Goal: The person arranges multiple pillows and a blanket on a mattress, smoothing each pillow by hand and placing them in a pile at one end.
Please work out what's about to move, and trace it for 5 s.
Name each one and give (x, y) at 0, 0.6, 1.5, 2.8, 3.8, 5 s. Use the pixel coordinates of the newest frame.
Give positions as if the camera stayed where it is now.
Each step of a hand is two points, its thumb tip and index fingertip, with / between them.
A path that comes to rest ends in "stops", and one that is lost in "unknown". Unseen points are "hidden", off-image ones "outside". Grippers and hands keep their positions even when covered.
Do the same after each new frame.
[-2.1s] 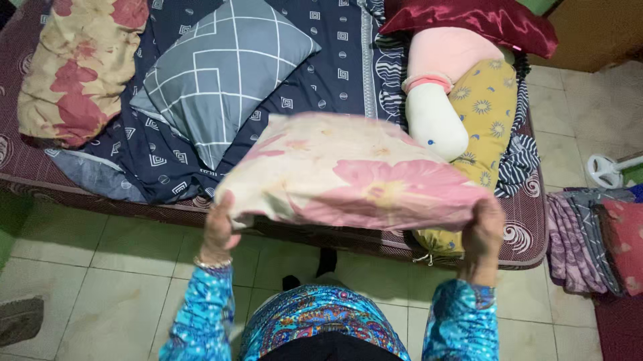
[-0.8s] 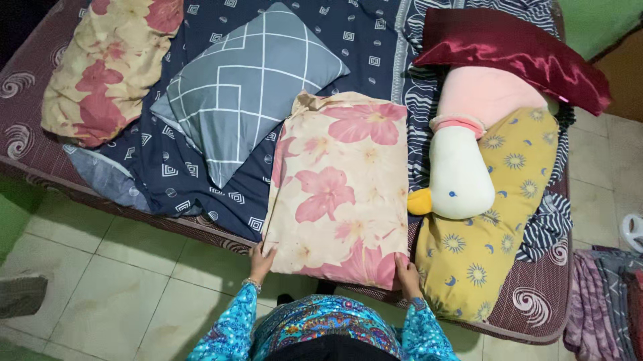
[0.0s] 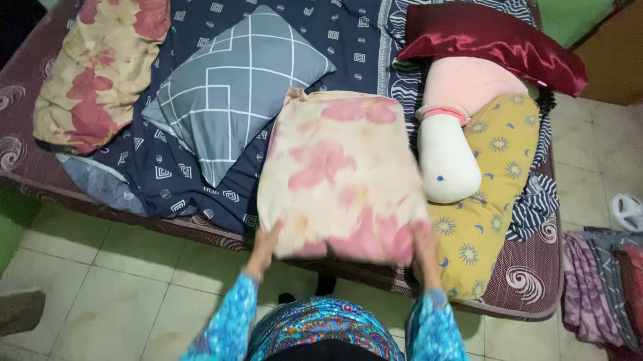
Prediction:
cream pillow with pink flowers: (342, 176) (332, 191) (332, 189) (370, 265) outside outside
left hand: (281, 225)/(280, 225) (274, 245)/(254, 234) (290, 213)/(277, 216) (288, 264)/(292, 256) outside outside
right hand: (413, 223)/(416, 237) (383, 247)/(400, 239) (377, 210)/(385, 208) (431, 357)/(435, 349) outside outside

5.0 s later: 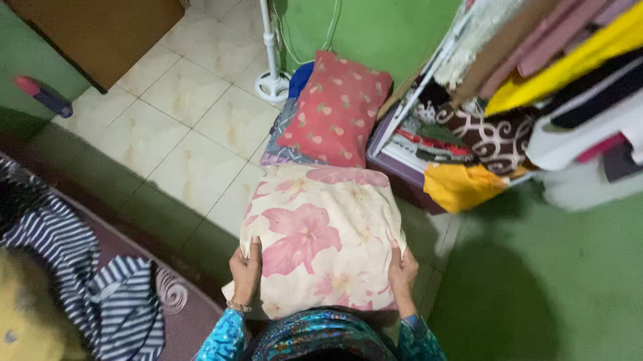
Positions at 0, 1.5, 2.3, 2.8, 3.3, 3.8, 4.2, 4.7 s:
cream pillow with pink flowers: (321, 239) (280, 132) stops
left hand: (257, 238)/(261, 243) (269, 198)/(247, 189) outside outside (179, 325)/(152, 340) (182, 280)/(161, 293) (191, 298)/(171, 317) (173, 263)/(153, 276)
right hand: (394, 243)/(395, 237) (266, 165)/(255, 149) outside outside (152, 298)/(132, 298) (166, 231)/(151, 231) (163, 257)/(149, 259) (167, 217)/(154, 217)

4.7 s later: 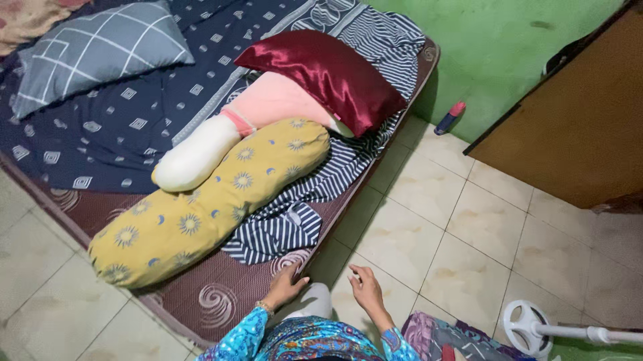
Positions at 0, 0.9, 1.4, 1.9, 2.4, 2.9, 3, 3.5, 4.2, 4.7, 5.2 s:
maroon satin pillow: (330, 74) (322, 70) (319, 59) (275, 152) (256, 231) (249, 245) (243, 242) (244, 238) outside outside outside
left hand: (307, 278)/(298, 259) (354, 112)/(342, 120) (300, 81)/(302, 86) (238, 201)/(238, 185) (204, 313)/(214, 299) (192, 343)/(202, 339) (186, 338)/(195, 337) (213, 290)/(209, 284) (328, 355)/(330, 358) outside outside
right hand: (350, 277)/(349, 265) (379, 138)/(380, 128) (379, 112)/(381, 105) (332, 175)/(313, 185) (334, 230)/(313, 237) (318, 225)/(312, 232) (308, 224)/(312, 228) (287, 273)/(283, 278) outside outside outside

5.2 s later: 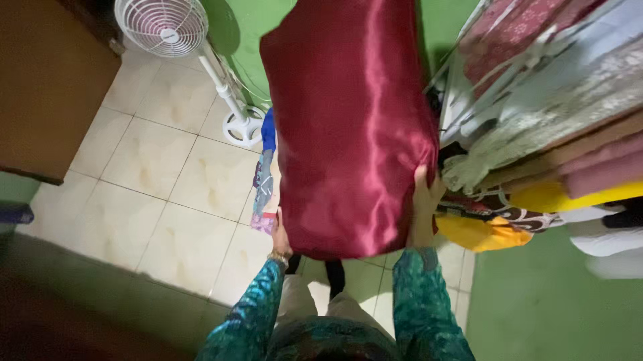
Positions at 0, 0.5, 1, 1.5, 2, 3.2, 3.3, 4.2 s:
maroon satin pillow: (354, 125) (324, 149) (334, 213) stops
left hand: (279, 215)/(289, 211) (298, 205)/(300, 191) (339, 294)/(345, 292) outside outside outside outside outside
right hand: (419, 171)/(421, 167) (359, 246)/(370, 239) (351, 303)/(368, 305) outside outside outside outside outside

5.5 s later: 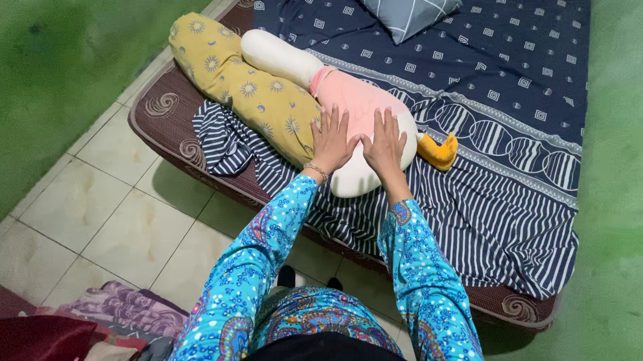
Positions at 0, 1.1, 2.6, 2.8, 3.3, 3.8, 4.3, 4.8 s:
grey pillow with white grid lines: (410, 14) (410, 14) (410, 14) (410, 14) (410, 14) (410, 14) (410, 14) (394, 2)
left hand: (358, 137)/(345, 110) (353, 142)/(340, 116) (301, 126)/(289, 105) (310, 117)/(300, 95) (339, 95)/(331, 76) (343, 83)/(340, 62) (337, 101)/(338, 84) (325, 134)/(329, 118)

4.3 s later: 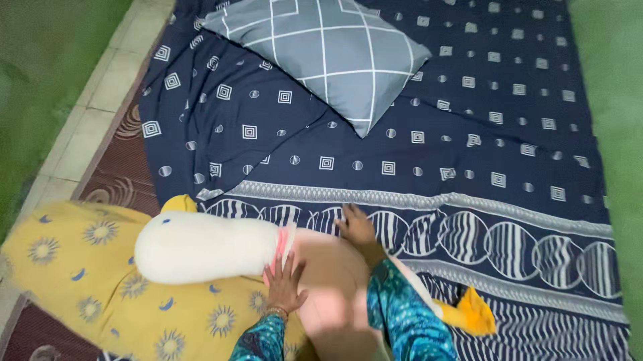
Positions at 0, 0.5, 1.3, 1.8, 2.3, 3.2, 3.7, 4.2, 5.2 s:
grey pillow with white grid lines: (323, 50) (340, 67) (331, 197) (316, 285) (310, 347) (293, 337) (292, 349) (303, 325) (278, 356)
left hand: (307, 292)/(302, 261) (299, 304)/(298, 275) (301, 282)/(293, 256) (236, 342)/(244, 318) outside outside outside outside outside
right hand: (338, 220)/(346, 204) (355, 129)/(364, 129) (347, 290)/(344, 284) (406, 316)/(429, 296) outside outside outside (377, 347)/(402, 329) outside/(378, 358)

